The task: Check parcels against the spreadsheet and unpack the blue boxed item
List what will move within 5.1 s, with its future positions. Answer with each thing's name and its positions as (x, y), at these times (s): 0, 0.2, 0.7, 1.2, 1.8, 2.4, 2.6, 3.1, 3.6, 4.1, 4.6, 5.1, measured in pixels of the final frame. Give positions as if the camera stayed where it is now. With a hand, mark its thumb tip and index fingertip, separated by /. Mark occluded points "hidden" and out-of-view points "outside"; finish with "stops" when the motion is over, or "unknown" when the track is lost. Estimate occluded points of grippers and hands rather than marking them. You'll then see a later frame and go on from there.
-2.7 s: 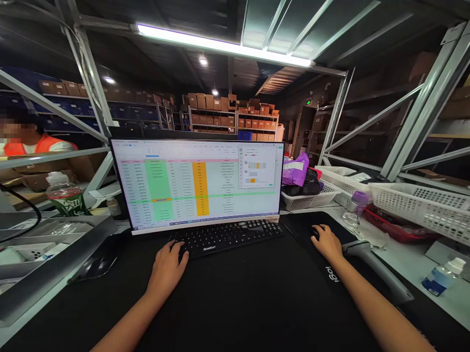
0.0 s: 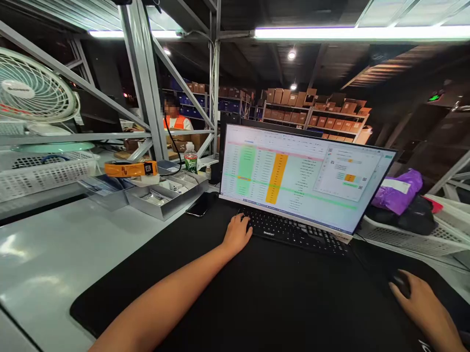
right hand: (392, 282)/(397, 268) (392, 282)/(394, 268) (396, 278)/(401, 271) (397, 276)/(401, 268) (398, 276)/(403, 267) (396, 281)/(402, 270) (396, 281)/(402, 268) (401, 279)/(404, 271) (403, 280)/(402, 270) (408, 287)/(405, 276) (398, 280)/(404, 272) (393, 280)/(393, 272)

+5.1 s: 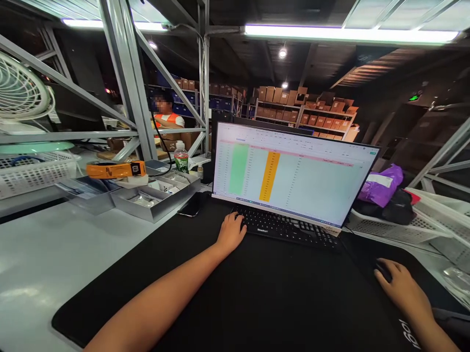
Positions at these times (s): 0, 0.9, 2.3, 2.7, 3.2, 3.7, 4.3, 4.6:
right hand: (377, 268)/(377, 260) (377, 268)/(380, 261) (380, 268)/(385, 259) (378, 268)/(383, 260) (380, 267)/(384, 259) (379, 267)/(385, 260) (384, 267)/(391, 260) (385, 267)/(388, 260)

